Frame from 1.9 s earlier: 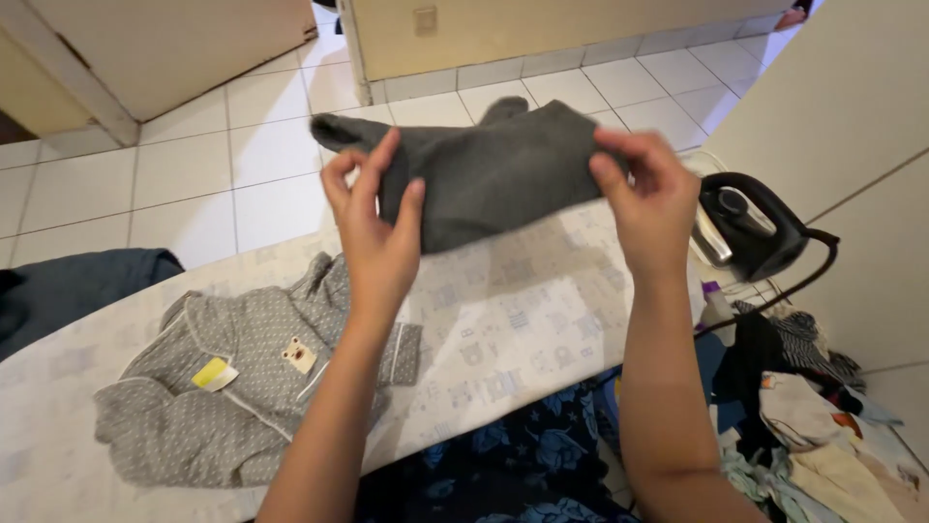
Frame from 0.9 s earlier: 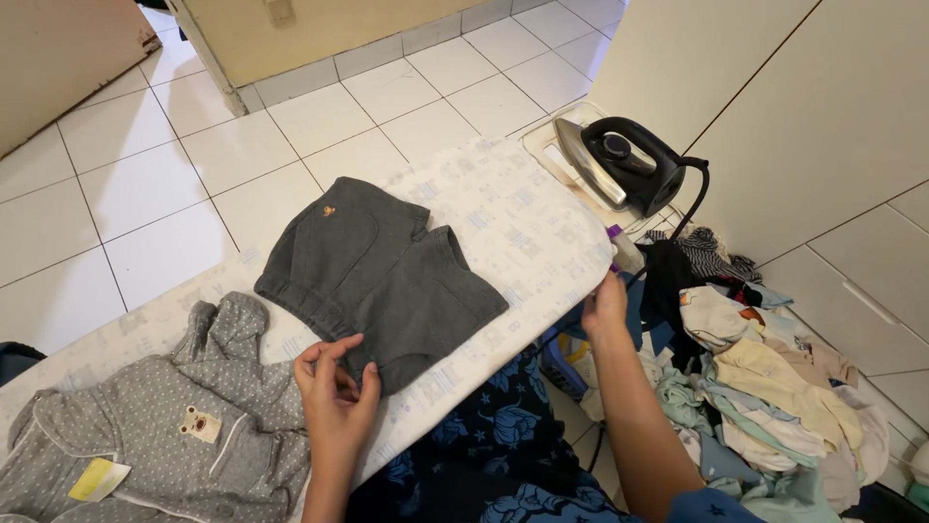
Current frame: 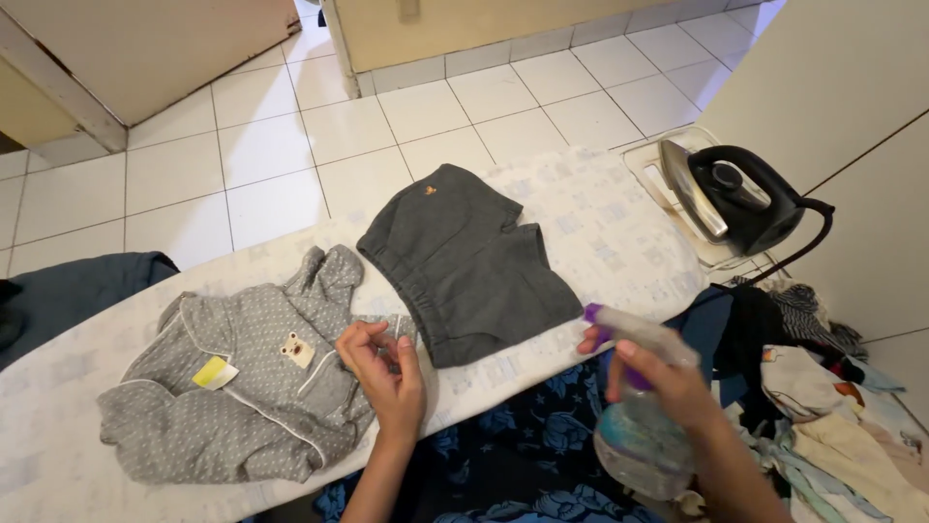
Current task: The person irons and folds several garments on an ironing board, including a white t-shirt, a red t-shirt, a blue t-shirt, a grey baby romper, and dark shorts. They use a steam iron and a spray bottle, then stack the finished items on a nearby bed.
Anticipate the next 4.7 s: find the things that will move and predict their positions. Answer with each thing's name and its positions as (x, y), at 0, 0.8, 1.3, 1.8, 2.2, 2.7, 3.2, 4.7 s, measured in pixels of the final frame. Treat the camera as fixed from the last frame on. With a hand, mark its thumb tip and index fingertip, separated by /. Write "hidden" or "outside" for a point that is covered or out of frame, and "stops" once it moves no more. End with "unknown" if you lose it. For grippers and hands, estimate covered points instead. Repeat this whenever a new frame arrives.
clear spray bottle with purple nozzle: (643, 414) (703, 317) (714, 290) stops
black steam iron: (730, 198) (730, 198) (730, 198) (717, 195) (639, 203) (454, 234) (514, 212) (485, 208)
left hand: (403, 341)/(384, 324) (412, 341)/(396, 323) (443, 332)/(427, 320) (446, 334)/(435, 326) (448, 331)/(438, 325) (444, 332)/(436, 326) (444, 335)/(438, 332) (442, 338)/(424, 323)
right hand: (630, 345)/(603, 314) (723, 282)/(739, 283) (732, 268)/(745, 261) (707, 156)/(750, 153) (605, 174)/(644, 164) (412, 205)/(451, 198) (477, 186)/(515, 179) (444, 190)/(485, 176)

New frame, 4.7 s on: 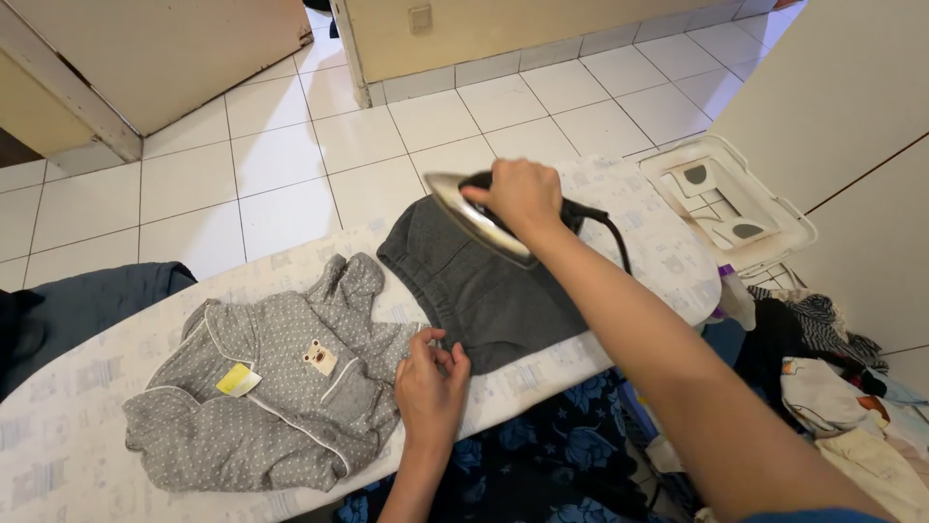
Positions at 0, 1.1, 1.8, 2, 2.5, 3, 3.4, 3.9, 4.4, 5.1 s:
dark grey shorts: (486, 288) (486, 288) (627, 333) (621, 334) (538, 321) (540, 334) (540, 334) (540, 334) (540, 334) (525, 321)
black steam iron: (501, 218) (640, 241) (641, 233) (641, 233) (651, 249) (543, 282) (511, 229) (506, 235) (540, 384) (656, 260)
left hand: (460, 348)/(441, 334) (492, 378)/(481, 332) (579, 368)/(574, 354) (526, 308)/(528, 301) (477, 321)/(423, 291) (481, 347)/(442, 326) (472, 352)/(433, 339) (452, 376)/(422, 365) (396, 411)/(370, 417) (479, 339)/(420, 300)
right hand: (460, 200)/(500, 186) (606, 209)/(655, 206) (722, 240)/(716, 230) (690, 187)/(697, 176) (616, 209)/(647, 191) (514, 282)/(533, 245) (477, 234)/(505, 207) (468, 240)/(499, 214) (503, 387)/(539, 358) (620, 223)/(666, 226)

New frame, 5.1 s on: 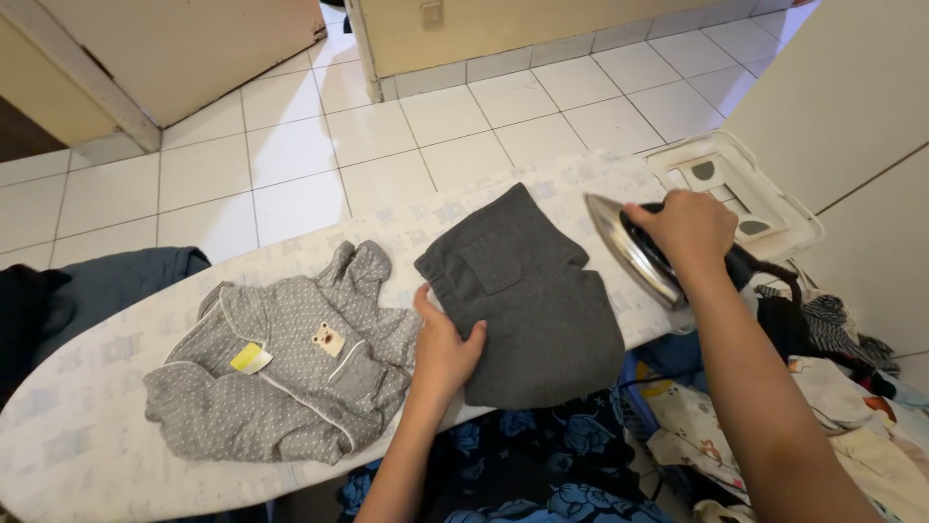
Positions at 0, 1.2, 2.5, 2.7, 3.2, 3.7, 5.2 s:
dark grey shorts: (525, 305) (332, 448) outside outside outside outside hidden
black steam iron: (660, 250) (630, 241) stops
grey dotted baby romper: (286, 366) (286, 366) (286, 366) (286, 366) (286, 366) (260, 354) outside
left hand: (482, 325)/(424, 287) outside/(195, 416) outside outside (141, 496)/(87, 484) (160, 344)/(136, 340) outside
right hand: (625, 213)/(671, 216) (376, 364)/(382, 345) (200, 454)/(175, 431) (228, 414)/(206, 395) (341, 334)/(345, 290) (441, 245)/(447, 236) (699, 10)/outside

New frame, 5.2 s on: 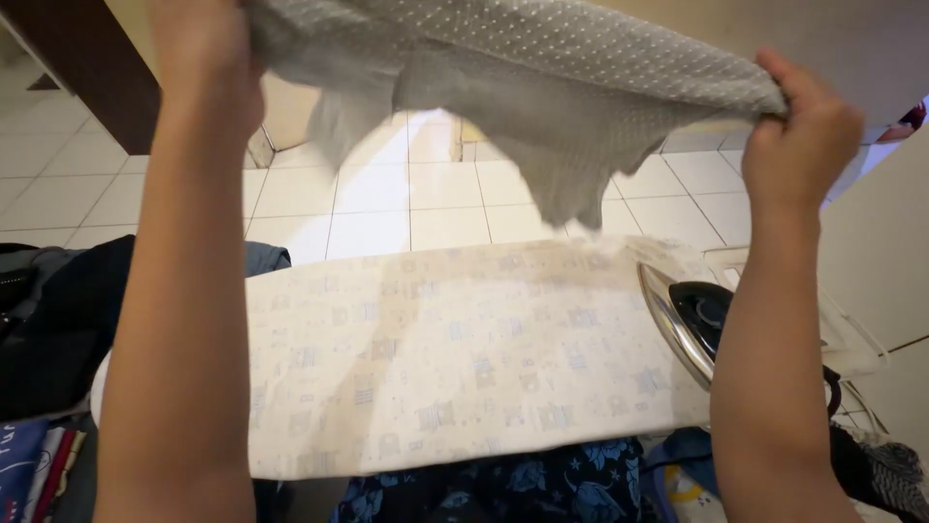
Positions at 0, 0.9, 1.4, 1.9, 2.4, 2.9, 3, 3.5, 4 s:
black steam iron: (697, 323) (705, 330) (628, 344) (418, 380) (604, 388) (480, 368) (468, 346) (498, 296) (421, 273)
grey dotted baby romper: (515, 80) (454, 314) stops
left hand: outside (365, 433)/(338, 384) (317, 430)/(299, 406) (318, 473)/(281, 451) (325, 425)/(280, 404) (313, 346)/(295, 336) stops
right hand: (785, 132)/(762, 68) (710, 320)/(727, 299) (611, 343)/(647, 324) (374, 384)/(414, 359) (580, 396)/(609, 375) (450, 382)/(486, 349) (431, 361)/(469, 331) (470, 304)/(505, 288) (395, 289)/(418, 258)

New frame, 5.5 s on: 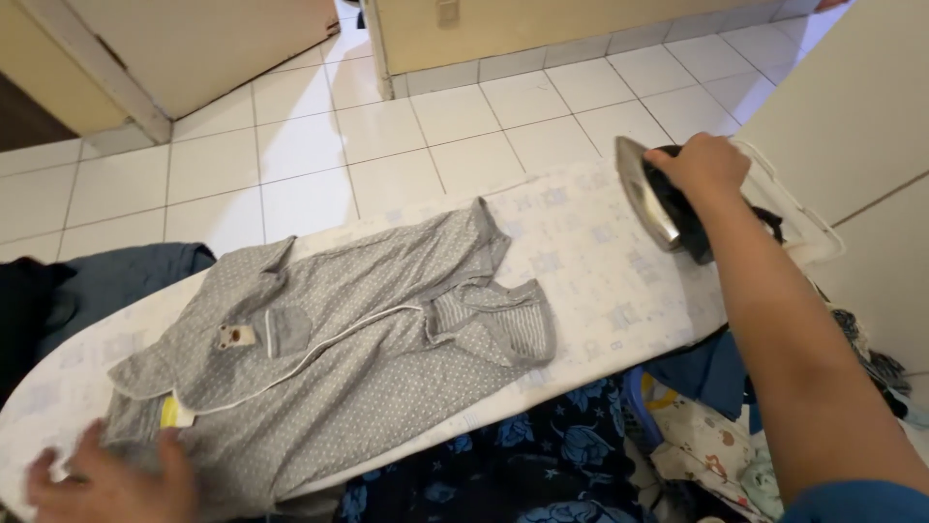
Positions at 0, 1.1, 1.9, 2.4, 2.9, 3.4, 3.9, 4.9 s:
black steam iron: (679, 200) (783, 214) stops
left hand: (169, 440)/(105, 448) (480, 321)/(471, 320) (449, 250)/(448, 234) (443, 241)/(439, 232) (425, 241)/(420, 239) (434, 296)/(428, 275) (410, 261)/(406, 260) (445, 277)/(436, 272)
right hand: (645, 156)/(692, 164) (661, 174)/(673, 165) (510, 225)/(507, 223) (470, 237)/(486, 233) (477, 251)/(479, 241) (454, 283)/(451, 270) (460, 266)/(462, 260) (461, 279)/(455, 269)

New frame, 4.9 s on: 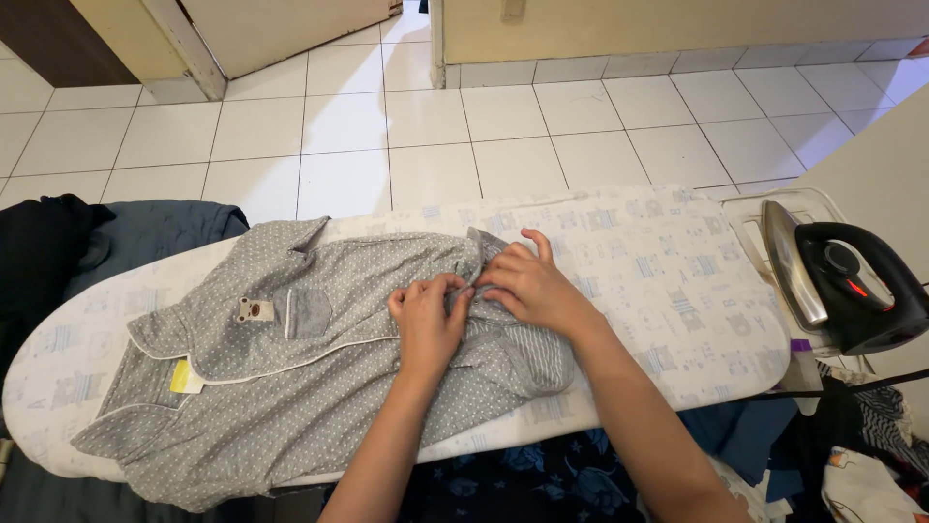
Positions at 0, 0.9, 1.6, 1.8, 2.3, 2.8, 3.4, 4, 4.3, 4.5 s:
grey dotted baby romper: (337, 352) (336, 349) (336, 349) (338, 349) (333, 357) (327, 364) stops
left hand: (470, 294)/(461, 287) (462, 292)/(465, 279) (462, 298)/(468, 282) (461, 298)/(467, 281) (438, 321)/(430, 320) (437, 333)/(432, 314) (443, 341)/(441, 324) (446, 338)/(417, 322) (445, 338)/(415, 327) (447, 338)/(417, 333)
right hand: (486, 298)/(481, 287) (479, 289)/(486, 280) (486, 296)/(486, 288) (480, 293)/(482, 283) (485, 329)/(495, 306) (488, 335)/(481, 328) (469, 339)/(460, 335) (465, 340)/(448, 327) (462, 339)/(447, 325) (458, 345)/(454, 333)

